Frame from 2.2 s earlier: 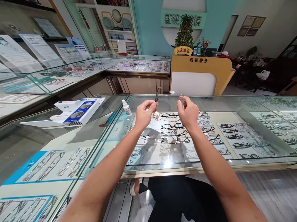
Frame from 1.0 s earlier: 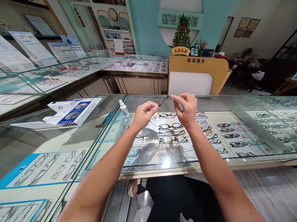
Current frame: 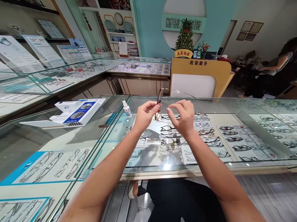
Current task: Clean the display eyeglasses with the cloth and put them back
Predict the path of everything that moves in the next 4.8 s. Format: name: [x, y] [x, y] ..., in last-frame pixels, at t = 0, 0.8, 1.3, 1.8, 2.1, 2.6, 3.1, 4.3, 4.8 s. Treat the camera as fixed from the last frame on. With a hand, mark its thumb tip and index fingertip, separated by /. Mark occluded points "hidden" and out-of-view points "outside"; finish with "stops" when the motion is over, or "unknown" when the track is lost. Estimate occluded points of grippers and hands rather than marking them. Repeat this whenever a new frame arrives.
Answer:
dark round-framed eyeglasses: [159, 103] [168, 104] [172, 102] [175, 101] [173, 102] [166, 107] [161, 112] [170, 105] [170, 104]
small white spray bottle: [127, 110] [127, 110] [125, 107] [137, 101] [147, 106] [148, 109] [151, 111] [132, 103] [129, 107]
left hand: [161, 106]/[159, 106] [154, 104]/[150, 101] [132, 113]/[125, 102] [144, 103]/[138, 101] [156, 108]/[152, 104] [148, 97]/[153, 110] [156, 103]/[155, 113] [136, 107]/[134, 104] [134, 113]/[130, 105]
right hand: [167, 109]/[168, 108] [164, 113]/[161, 107] [171, 107]/[166, 105] [173, 103]/[168, 106] [172, 103]/[166, 107] [165, 108]/[160, 113] [161, 112]/[156, 119] [170, 104]/[164, 107] [170, 103]/[164, 107]

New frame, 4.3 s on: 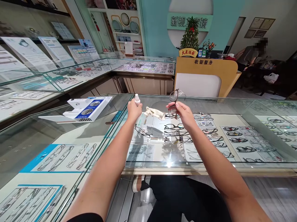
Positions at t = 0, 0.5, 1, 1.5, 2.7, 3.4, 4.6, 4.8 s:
cream cleaning cloth: [155, 113] [155, 113] [155, 113] [159, 114] [151, 105] [159, 110] [158, 105] [158, 105]
left hand: [140, 105]/[139, 102] [139, 111]/[135, 103] [147, 101]/[145, 101] [156, 123]/[159, 121] [153, 96]/[149, 98] [160, 100]/[158, 103] [160, 102]/[159, 103] [159, 102]/[157, 103]
right hand: [174, 102]/[169, 106] [175, 101]/[169, 106] [176, 100]/[170, 105] [176, 100]/[170, 105] [175, 101]/[169, 106] [170, 105]/[164, 110] [175, 101]/[169, 106] [171, 104]/[166, 110]

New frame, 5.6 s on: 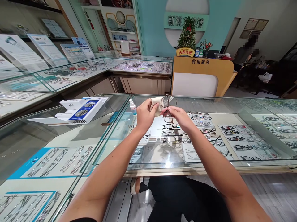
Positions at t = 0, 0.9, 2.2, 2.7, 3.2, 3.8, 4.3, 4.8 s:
left hand: [156, 105]/[152, 109] [159, 107]/[157, 102] [164, 107]/[160, 111] [163, 108]/[161, 107] [164, 109]/[162, 111] [164, 106]/[162, 108] [162, 108]/[161, 110] [163, 103]/[165, 110]
right hand: [166, 107]/[162, 114] [166, 108]/[162, 114] [165, 110]/[161, 118] [163, 111]/[161, 119] [165, 111]/[162, 119] [164, 113]/[162, 121] [166, 111]/[163, 119] [165, 113]/[162, 121]

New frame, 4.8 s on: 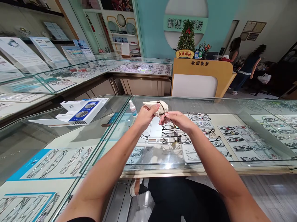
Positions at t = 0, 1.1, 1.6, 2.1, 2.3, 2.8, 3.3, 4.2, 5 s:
dark round-framed eyeglasses: [163, 113] [168, 105] [167, 105] [171, 103] [172, 103] [171, 104] [169, 104] [166, 106] [180, 99]
cream cleaning cloth: [157, 107] [163, 116] [164, 115] [168, 113] [169, 112] [168, 114] [165, 113] [161, 113] [158, 106]
left hand: [162, 104]/[164, 111] [165, 113]/[170, 114] [171, 116]/[170, 107] [163, 112]/[172, 106] [167, 111]/[173, 103] [166, 114]/[174, 103] [173, 114]/[170, 107] [168, 107]/[166, 109] [161, 104]/[160, 105]
right hand: [164, 114]/[162, 122] [170, 105]/[165, 109] [168, 106]/[162, 109] [172, 102]/[166, 105] [172, 102]/[167, 105] [172, 103]/[166, 106] [168, 105]/[161, 107] [168, 106]/[158, 109] [180, 98]/[175, 98]

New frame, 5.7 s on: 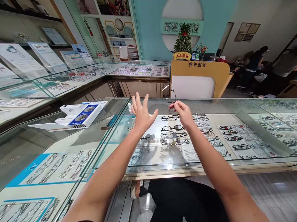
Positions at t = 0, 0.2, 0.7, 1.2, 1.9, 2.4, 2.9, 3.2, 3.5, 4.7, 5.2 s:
dark round-framed eyeglasses: [173, 102] [170, 105] [168, 111] [158, 62] [167, 65] [167, 63] [167, 63] [167, 62] [167, 61] [164, 61] [164, 62]
left hand: [156, 111]/[148, 95] [164, 112]/[156, 95] [169, 116]/[163, 104] [159, 71]/[135, 47] [163, 76]/[147, 56] [163, 73]/[143, 52] [167, 74]/[145, 52] [166, 73]/[143, 50] [161, 71]/[142, 50] [160, 69]/[144, 56] [160, 70]/[142, 58]
right hand: [173, 102]/[170, 108] [170, 105]/[170, 113] [168, 110]/[171, 119] [175, 82]/[182, 47] [181, 75]/[188, 59] [183, 72]/[186, 56] [182, 75]/[184, 61] [181, 76]/[185, 59] [180, 75]/[187, 55] [176, 73]/[181, 48] [176, 72]/[182, 51]

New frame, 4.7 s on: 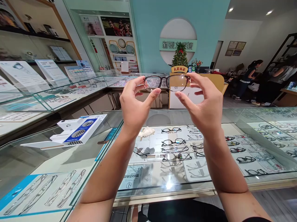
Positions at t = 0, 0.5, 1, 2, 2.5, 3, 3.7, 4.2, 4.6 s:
left hand: [162, 90]/[147, 78] [162, 90]/[145, 80] [165, 96]/[141, 79] [160, 94]/[141, 73] [161, 93]/[138, 70] [160, 92]/[132, 66] [161, 92]/[135, 65] [161, 95]/[137, 68] [162, 98]/[141, 71]
right hand: [177, 93]/[181, 72] [177, 92]/[182, 74] [177, 96]/[177, 80] [180, 93]/[182, 73] [177, 92]/[182, 74] [195, 81]/[184, 73] [192, 81]/[184, 73] [191, 83]/[184, 75] [193, 83]/[188, 80]

